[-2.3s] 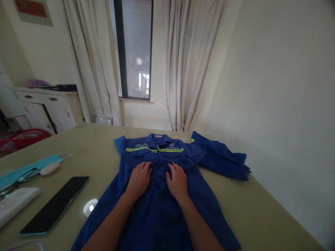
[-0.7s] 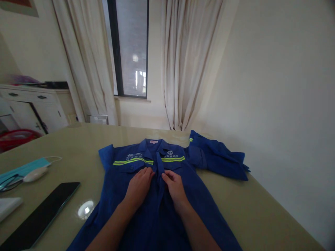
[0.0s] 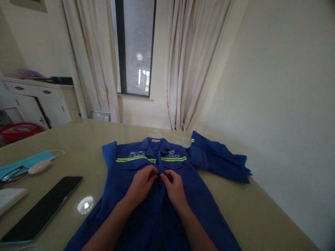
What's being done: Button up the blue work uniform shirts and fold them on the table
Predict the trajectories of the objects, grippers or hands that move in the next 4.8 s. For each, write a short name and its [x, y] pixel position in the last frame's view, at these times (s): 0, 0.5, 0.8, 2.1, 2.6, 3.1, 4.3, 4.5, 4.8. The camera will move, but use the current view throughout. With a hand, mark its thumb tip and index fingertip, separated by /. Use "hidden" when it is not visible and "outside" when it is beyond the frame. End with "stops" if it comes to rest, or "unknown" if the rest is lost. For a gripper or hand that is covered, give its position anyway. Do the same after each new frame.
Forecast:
blue work shirt with reflective stripe: [156, 192] [157, 192] [157, 191] [156, 192] [158, 202] [156, 201] [156, 196] stops
left hand: [155, 176]/[158, 176] [156, 178]/[158, 178] [155, 176]/[157, 177] [157, 174]/[158, 178] [151, 185]/[151, 172] [146, 197]/[147, 198] [155, 176]/[159, 176] [155, 176]/[158, 177] [156, 174]/[159, 174]
right hand: [161, 174]/[162, 174] [162, 177]/[160, 176] [161, 174]/[157, 176] [163, 172]/[160, 175] [173, 190]/[175, 177] [160, 178]/[161, 176] [162, 177]/[158, 177] [160, 177]/[157, 177] [161, 174]/[157, 175]

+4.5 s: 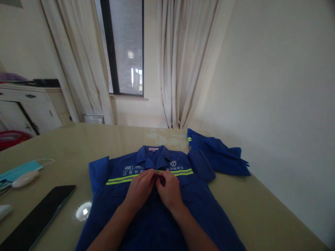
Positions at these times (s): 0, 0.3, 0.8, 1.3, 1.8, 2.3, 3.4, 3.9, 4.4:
blue work shirt with reflective stripe: [156, 197] [156, 197] [156, 198] [156, 199] [156, 198] [152, 194] [151, 204] [159, 196] [180, 191]
left hand: [153, 178]/[157, 178] [154, 176]/[157, 175] [153, 176]/[155, 174] [153, 177]/[158, 176] [155, 178]/[154, 168] [156, 163]/[156, 153] [169, 202]/[164, 181] [193, 208]/[183, 182] [178, 187]/[171, 171]
right hand: [158, 178]/[155, 179] [159, 175]/[155, 176] [158, 177]/[157, 178] [159, 172]/[157, 176] [169, 173]/[169, 166] [169, 161]/[175, 154] [202, 161]/[207, 162] [204, 137]/[202, 137] unknown

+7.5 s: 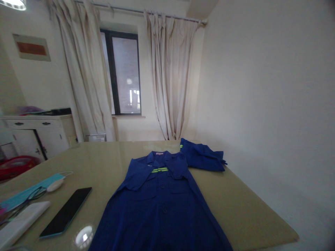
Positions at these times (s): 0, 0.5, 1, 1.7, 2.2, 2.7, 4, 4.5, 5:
blue work shirt with reflective stripe: hidden [154, 187] [151, 181] [163, 209] [164, 200] [202, 178] [199, 165] stops

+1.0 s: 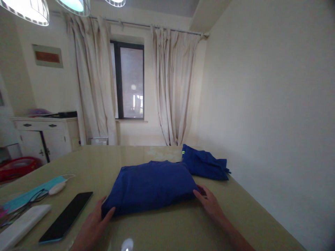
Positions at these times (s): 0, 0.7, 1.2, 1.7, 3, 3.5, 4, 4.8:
blue work shirt with reflective stripe: [152, 187] [164, 217] [165, 208] [204, 186] [202, 172] stops
left hand: [115, 205]/[107, 195] [119, 198]/[112, 194] [136, 195]/[138, 195] [172, 187]/[172, 182] [177, 204]/[169, 198] [176, 208]/[174, 194] [160, 191]/[160, 197] [159, 188]/[157, 199]
right hand: [194, 190]/[193, 187] [198, 197]/[199, 194] [196, 199]/[191, 189] [204, 143]/[203, 140] [164, 194]/[161, 185] [165, 192]/[163, 188] [168, 187]/[170, 194] [198, 193]/[201, 180]

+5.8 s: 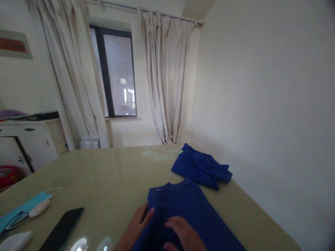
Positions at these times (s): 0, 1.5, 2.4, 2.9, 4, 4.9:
blue work shirt with reflective stripe: [181, 216] [152, 203] [156, 189] [154, 190] [149, 187] [148, 193]
left hand: [153, 210]/[152, 206] [137, 220]/[136, 213] [139, 184]/[136, 176] [130, 179]/[127, 173] [143, 179]/[147, 174] [143, 200]/[149, 199]
right hand: [164, 247]/[162, 225] [189, 205]/[186, 186] [180, 174]/[174, 171] [176, 178]/[174, 180] [158, 178]/[158, 170] [151, 231]/[150, 225]

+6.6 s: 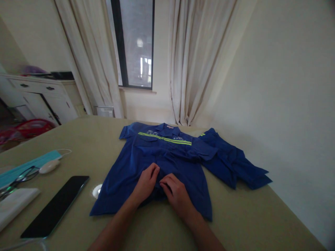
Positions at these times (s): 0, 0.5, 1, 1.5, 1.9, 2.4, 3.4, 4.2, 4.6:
blue work shirt with reflective stripe: [158, 169] [158, 170] [157, 171] [157, 171] [158, 174] [157, 183] [157, 184] [159, 188] [158, 188]
left hand: [159, 167]/[159, 174] [161, 172]/[158, 178] [164, 171]/[162, 178] [165, 171]/[163, 176] [161, 190]/[162, 192] [155, 168]/[157, 168] [165, 173]/[159, 181] [160, 185]/[158, 190] [164, 174]/[162, 173]
right hand: [162, 183]/[158, 186] [164, 181]/[161, 184] [163, 182]/[162, 184] [164, 181]/[167, 184] [168, 176]/[167, 171] [163, 190]/[162, 188] [163, 183]/[162, 186] [163, 185]/[163, 189] [165, 182]/[163, 177]

